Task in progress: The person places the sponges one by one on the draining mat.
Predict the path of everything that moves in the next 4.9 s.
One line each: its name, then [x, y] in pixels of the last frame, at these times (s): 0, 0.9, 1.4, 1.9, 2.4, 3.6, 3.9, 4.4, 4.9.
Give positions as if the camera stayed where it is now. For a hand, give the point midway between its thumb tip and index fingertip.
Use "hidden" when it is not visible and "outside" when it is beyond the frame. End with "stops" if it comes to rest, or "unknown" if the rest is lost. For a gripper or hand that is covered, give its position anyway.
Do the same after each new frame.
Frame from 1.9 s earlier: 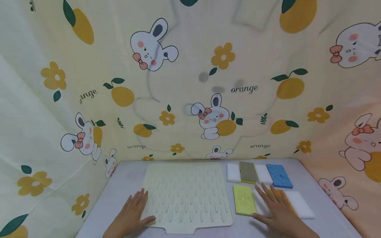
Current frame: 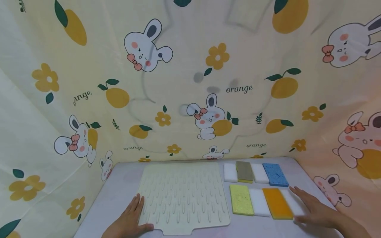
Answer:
white sponge: [294, 203] [294, 202] [294, 194] [270, 189] [248, 184] [213, 179] [205, 179] [192, 178] [181, 178]
right hand: [294, 202] [294, 202] [295, 193] [271, 188] [249, 183] [216, 178] [208, 178] [195, 177] [184, 177]

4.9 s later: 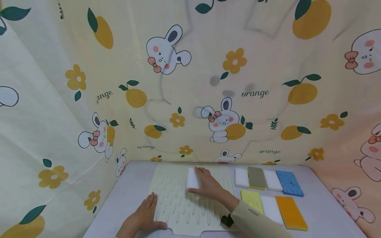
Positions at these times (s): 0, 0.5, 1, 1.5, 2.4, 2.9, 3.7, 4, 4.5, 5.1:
white sponge: [193, 179] [185, 176] [179, 175] [174, 174] [171, 175] stops
right hand: [195, 178] [188, 175] [182, 173] [177, 173] [174, 174] [176, 174] [186, 174] [193, 175] [204, 177] [229, 178]

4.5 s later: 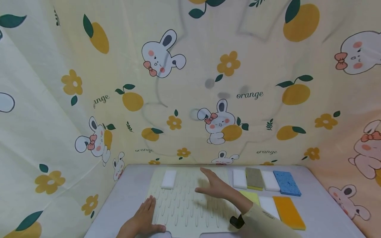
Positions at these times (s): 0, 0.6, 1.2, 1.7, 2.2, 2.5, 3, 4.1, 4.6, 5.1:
orange sponge: [289, 213] [289, 213] [289, 213] [289, 213] [289, 213] [289, 213] [289, 213] [287, 210] [280, 200] [267, 194]
right hand: [202, 178] [227, 179] [250, 186] [267, 195] [277, 204] [281, 209] [286, 212] [291, 211] [282, 199] [269, 193]

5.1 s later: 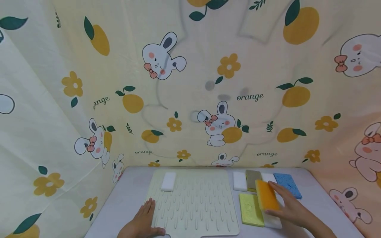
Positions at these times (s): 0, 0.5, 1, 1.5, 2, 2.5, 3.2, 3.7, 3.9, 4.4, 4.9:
orange sponge: [267, 196] [255, 192] [242, 189] [229, 188] [215, 184] [205, 182] [194, 182] [188, 181] [185, 181] [183, 181] [182, 180]
right hand: [269, 196] [256, 191] [243, 188] [230, 186] [217, 183] [207, 182] [196, 182] [190, 181] [188, 181] [186, 179] [185, 180]

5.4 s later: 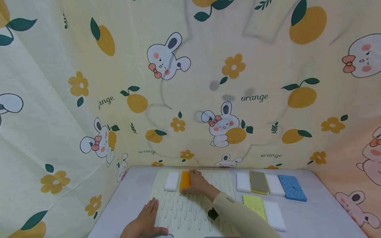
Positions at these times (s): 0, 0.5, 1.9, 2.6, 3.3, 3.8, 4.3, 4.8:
right hand: [189, 180] [191, 179] [225, 179] [250, 181] [271, 182] [280, 183] [287, 186] [292, 187]

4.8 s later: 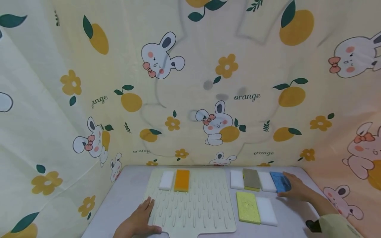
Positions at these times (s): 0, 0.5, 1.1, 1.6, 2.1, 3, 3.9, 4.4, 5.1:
blue sponge: [281, 183] [281, 183] [281, 183] [282, 183] [284, 183] [282, 176] [261, 176] [250, 176] [232, 178]
right hand: [283, 183] [284, 182] [282, 182] [284, 184] [286, 184] [284, 176] [263, 176] [251, 176] [234, 177]

